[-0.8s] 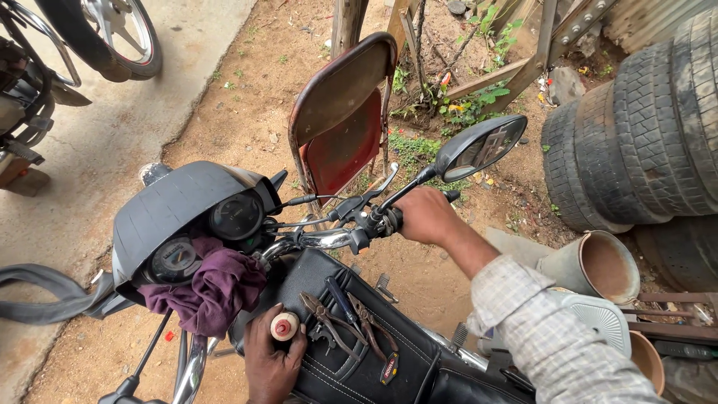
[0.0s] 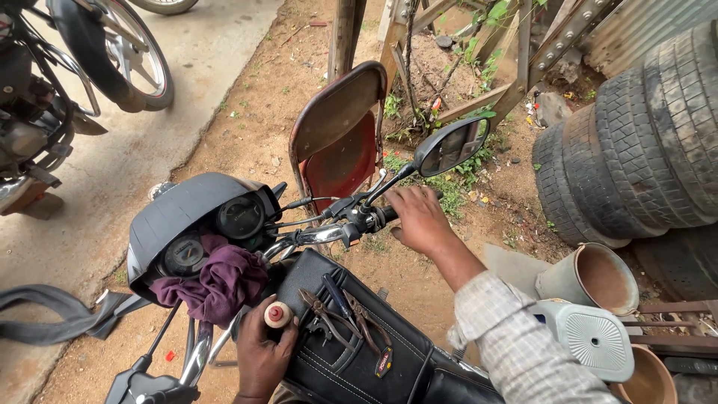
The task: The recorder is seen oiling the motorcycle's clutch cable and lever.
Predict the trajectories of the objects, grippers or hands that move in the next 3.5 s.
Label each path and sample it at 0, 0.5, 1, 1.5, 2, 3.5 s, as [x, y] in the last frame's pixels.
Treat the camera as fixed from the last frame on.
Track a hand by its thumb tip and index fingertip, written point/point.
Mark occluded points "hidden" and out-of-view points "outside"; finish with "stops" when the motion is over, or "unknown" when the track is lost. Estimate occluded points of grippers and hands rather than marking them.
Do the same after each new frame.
small oil bottle with red nozzle cap: [277, 315] [361, 296] [419, 281] [418, 226] [427, 232] [326, 310]
left hand: [296, 321]/[277, 299] [377, 317]/[362, 282] [367, 242]/[353, 175] [362, 233]/[348, 174] [363, 236]/[350, 173] [346, 326]/[329, 297]
right hand: [396, 225]/[390, 195] [362, 327]/[364, 286] [407, 300]/[427, 277] [414, 237]/[429, 223] [432, 248]/[425, 234] [408, 188]/[402, 197]

